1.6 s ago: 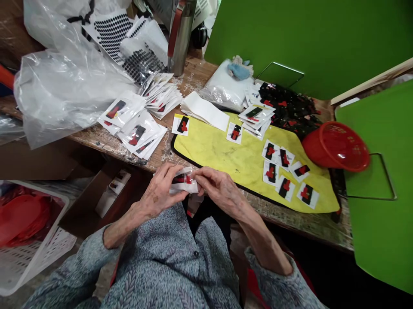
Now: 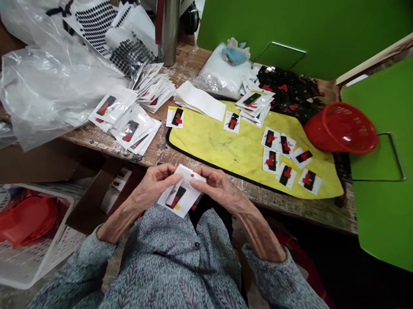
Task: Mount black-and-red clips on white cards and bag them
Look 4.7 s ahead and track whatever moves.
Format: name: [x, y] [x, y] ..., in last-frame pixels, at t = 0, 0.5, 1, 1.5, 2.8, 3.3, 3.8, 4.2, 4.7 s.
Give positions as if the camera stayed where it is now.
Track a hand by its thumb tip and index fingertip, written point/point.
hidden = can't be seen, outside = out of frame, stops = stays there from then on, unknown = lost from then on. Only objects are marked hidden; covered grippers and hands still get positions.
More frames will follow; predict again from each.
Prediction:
white card with black-and-red clip: [177, 197] [168, 190] hidden hidden [122, 134] stops
small white clear-fronted bag: [182, 191] [175, 183] [135, 124] [136, 125] [127, 130] stops
small white clear-fronted bag: hidden hidden hidden [194, 97] [186, 178] [184, 179] [183, 170] [178, 166] [189, 175]
left hand: [183, 176]/[180, 179] [172, 161]/[167, 168] [145, 140]/[146, 132] [144, 136]/[142, 128] [195, 178]/[194, 180] [180, 168]/[179, 167] [187, 176]/[185, 191] [185, 179]/[181, 193] [186, 176]/[179, 166]
right hand: [190, 182]/[193, 184] [185, 167]/[192, 175] [182, 111]/[179, 105] [204, 107]/[201, 112] [202, 167]/[199, 171] [200, 175]/[207, 184] [187, 178]/[197, 190] [199, 175]/[192, 183] [198, 178]/[193, 181]

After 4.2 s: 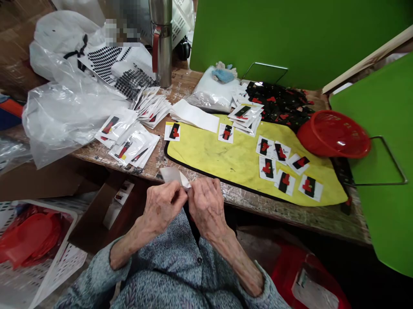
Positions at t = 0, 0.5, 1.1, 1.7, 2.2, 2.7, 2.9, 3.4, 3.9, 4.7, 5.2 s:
white card with black-and-red clip: [173, 131] [173, 131] [173, 131] [173, 131] [173, 131] [166, 133] [170, 141] [183, 181] [182, 186] [180, 185] [173, 187]
small white clear-fronted bag: [174, 178] [185, 185] [184, 189] [177, 189] [165, 183] [159, 183] [157, 180] [166, 182] [175, 188] [181, 185] [176, 185]
left hand: [181, 190]/[177, 203] [182, 186]/[175, 178] [177, 186]/[176, 181] [176, 194]/[176, 188] [160, 188]/[158, 185] [160, 187]/[157, 170] [157, 185]/[155, 172] [165, 187]/[166, 172] [175, 194]/[177, 177] [179, 194]/[177, 175] [180, 193]/[177, 175]
right hand: [194, 186]/[188, 194] [193, 188]/[189, 191] [190, 192]/[185, 187] [182, 183]/[181, 189] [176, 133]/[180, 131] [169, 133]/[170, 131] [170, 136]/[169, 136] [185, 177]/[185, 179] [183, 182]/[180, 177] [186, 177]/[190, 180] [183, 181]/[189, 185]

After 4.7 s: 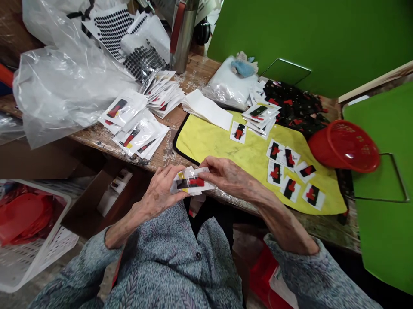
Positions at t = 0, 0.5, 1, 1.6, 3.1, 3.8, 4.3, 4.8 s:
white card with black-and-red clip: [190, 182] [183, 183] [174, 208] [181, 219] [183, 209] [186, 191] hidden hidden
small white clear-fronted bag: [190, 182] [185, 181] [182, 205] [188, 214] [192, 199] [190, 182] [142, 123] [149, 127]
left hand: [187, 190]/[187, 171] [188, 189]/[187, 171] [195, 182]/[192, 186] [199, 191]/[194, 196] [193, 185]/[187, 187] [192, 163]/[184, 168] [152, 141]/[154, 134] [161, 141]/[161, 135]
right hand: [198, 174]/[201, 178] [194, 178]/[200, 182] [192, 193]/[199, 196] [191, 205]/[197, 204] [202, 187]/[202, 194] [199, 173]/[204, 180] [156, 120]/[159, 127] [209, 117]/[207, 118]

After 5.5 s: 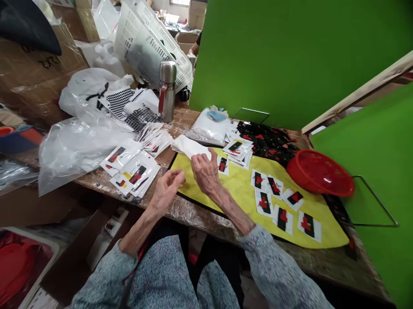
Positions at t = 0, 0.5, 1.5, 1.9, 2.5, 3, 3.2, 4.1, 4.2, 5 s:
small white clear-fronted bag: [195, 150] [194, 198] [184, 209] [188, 217] [172, 209] [188, 221] [187, 225] [196, 230] [194, 230] [185, 218]
small white clear-fronted bag: hidden [185, 215] [186, 177] stops
left hand: [183, 174]/[183, 173] [189, 190]/[183, 196] [184, 209]/[180, 213] [187, 217]/[186, 229] [184, 222]/[181, 233] [186, 213]/[180, 200] [184, 214]/[184, 214] [195, 243]/[191, 206] [197, 244]/[195, 215] [185, 224]/[183, 209]
right hand: [196, 162]/[190, 163] [200, 185]/[201, 182] [185, 215]/[196, 225] [184, 220]/[194, 232] [194, 220]/[187, 219] [203, 228]/[197, 227] [200, 243]/[194, 236] [192, 229]/[188, 227] [190, 230]/[188, 231] [221, 166]/[227, 165]

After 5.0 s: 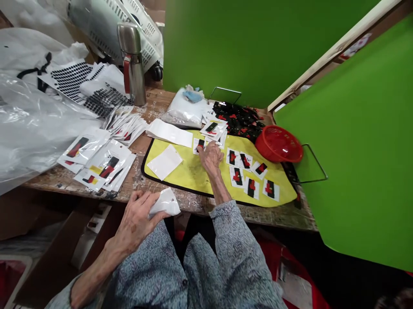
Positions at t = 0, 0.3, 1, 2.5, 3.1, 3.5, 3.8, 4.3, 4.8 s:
white card with black-and-red clip: [199, 146] [197, 145] [184, 206] [172, 207] [171, 210] [171, 212] [169, 215] [168, 225] [162, 244]
small white clear-fronted bag: [166, 203] [165, 203] [162, 203] [176, 204] [175, 205] [175, 207] [175, 212] [175, 219] [169, 237]
left hand: [167, 208]/[164, 194] [167, 208]/[165, 190] [166, 212]/[165, 189] [177, 215]/[172, 188] [173, 212]/[173, 190] [173, 215]/[176, 191] [175, 219]/[179, 193] [180, 225]/[180, 198] [177, 212]/[172, 218]
right hand: [200, 148]/[205, 146] [201, 146]/[201, 144] [183, 202]/[186, 202] [186, 194]/[188, 199] [179, 198]/[176, 198] [178, 205]/[177, 206] [174, 210]/[177, 211] [172, 214]/[180, 214] [171, 224]/[179, 226]

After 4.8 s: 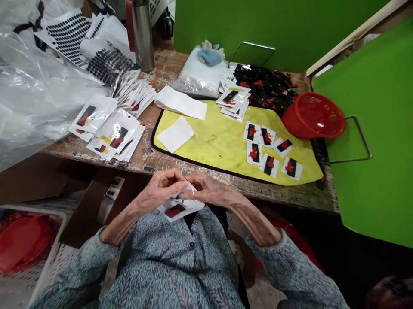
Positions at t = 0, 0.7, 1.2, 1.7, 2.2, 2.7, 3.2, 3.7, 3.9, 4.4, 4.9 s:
white card with black-and-red clip: [174, 209] [174, 195] [178, 193] [122, 147] [120, 142] [119, 137] stops
small white clear-fronted bag: [181, 203] [180, 187] [179, 184] [122, 137] [122, 127] [121, 133] stops
small white clear-fronted bag: [176, 134] [176, 134] [176, 134] [176, 134] [176, 133] [174, 175] [189, 162] [181, 161] [178, 164] [189, 175] [187, 176]
left hand: [189, 182]/[184, 187] [182, 173]/[176, 177] [178, 171]/[173, 177] [127, 122]/[124, 125] [137, 132]/[137, 125] [181, 162]/[176, 166] [198, 173]/[189, 179] [187, 173]/[183, 183] [183, 175]/[181, 184] [189, 175]/[183, 175] [187, 172]/[187, 170]
right hand: [183, 193]/[191, 196] [186, 177]/[189, 186] [181, 175]/[186, 180] [177, 140]/[181, 134] [188, 132]/[189, 125] [191, 167]/[191, 170] [189, 173]/[199, 182] [194, 174]/[188, 177] [198, 174]/[189, 177] [200, 173]/[197, 179] [203, 176]/[193, 169]

